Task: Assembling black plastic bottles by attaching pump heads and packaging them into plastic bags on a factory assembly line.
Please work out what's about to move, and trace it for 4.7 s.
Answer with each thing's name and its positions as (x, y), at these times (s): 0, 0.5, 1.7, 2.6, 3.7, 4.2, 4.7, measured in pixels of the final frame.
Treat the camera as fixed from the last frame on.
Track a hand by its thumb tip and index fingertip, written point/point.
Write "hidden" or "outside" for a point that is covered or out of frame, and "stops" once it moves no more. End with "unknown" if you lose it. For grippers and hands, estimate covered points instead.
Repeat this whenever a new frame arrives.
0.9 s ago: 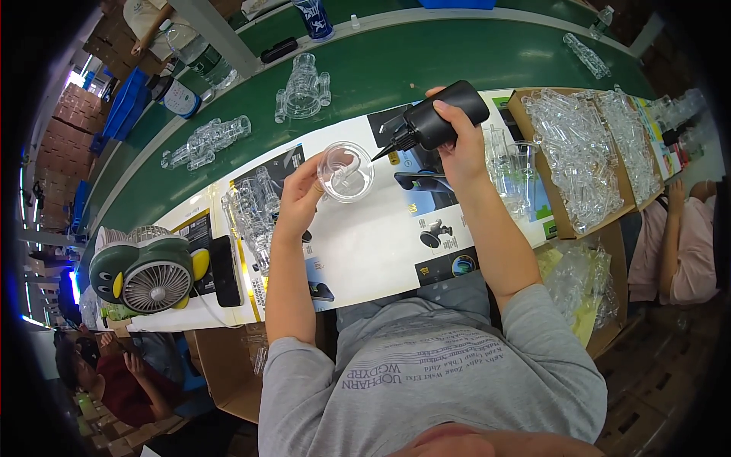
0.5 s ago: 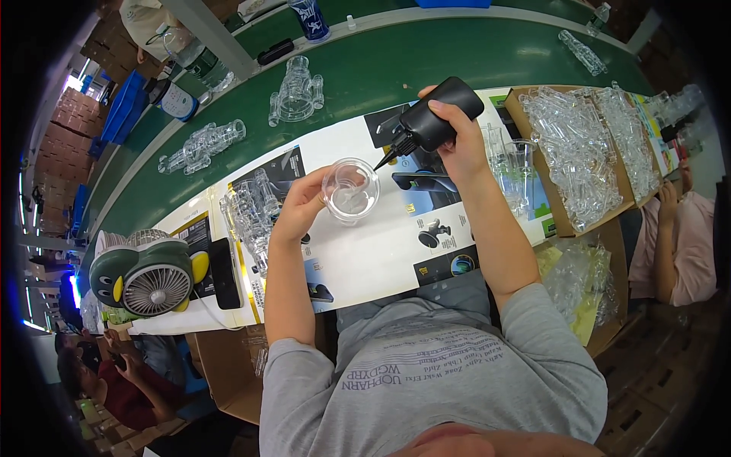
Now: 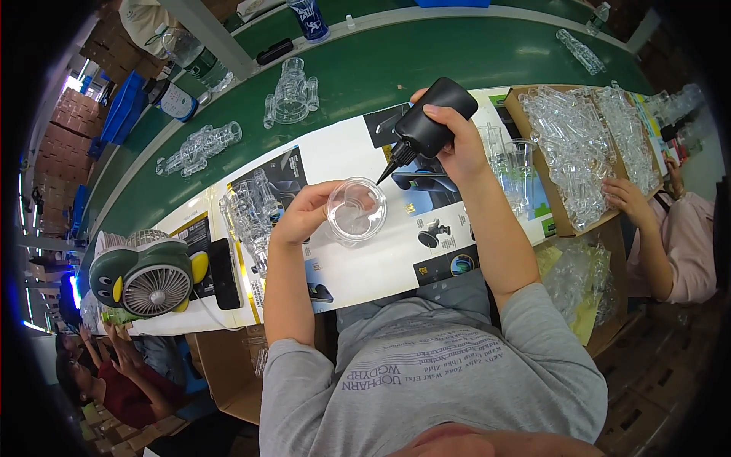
black glue bottle with nozzle: (431, 121) (430, 124) hidden (422, 136) (419, 141) (416, 138) (396, 126)
clear plastic cup-shaped part with round rim: (354, 213) (354, 221) (352, 228) (358, 244) (364, 247) (363, 242) (362, 224)
left hand: (342, 208)/(360, 189) (343, 216)/(364, 201) (337, 219)/(364, 206) (351, 234)/(376, 225) (361, 235)/(386, 232) (354, 234)/(378, 222) (343, 222)/(365, 198)

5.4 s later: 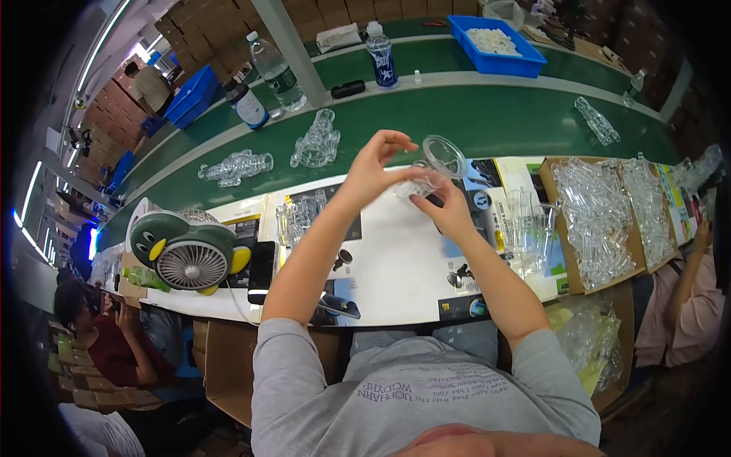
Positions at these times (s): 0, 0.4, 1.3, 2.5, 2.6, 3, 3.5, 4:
clear plastic cup-shaped part with round rim: (432, 169) (450, 167) (385, 216) (388, 206) (395, 205) (384, 229) (391, 227) hidden
clear plastic robot-shaped bottle body: (316, 142) (316, 140) (316, 148) (337, 154) (345, 158) (329, 210) (339, 217) (343, 203)
left hand: (413, 163)/(403, 139) (335, 150)/(311, 132) (325, 186)/(311, 149) (356, 197)/(335, 154) (364, 205)/(342, 153) (279, 202)/(274, 161) (301, 210)/(282, 172) (362, 198)/(295, 143)
right hand: (412, 204)/(417, 174) (431, 189)/(442, 168) (391, 242)/(387, 233) (393, 241)/(394, 216) (393, 242)/(398, 207) (389, 255)/(387, 212) (394, 241)/(397, 210) (399, 221)/(414, 178)

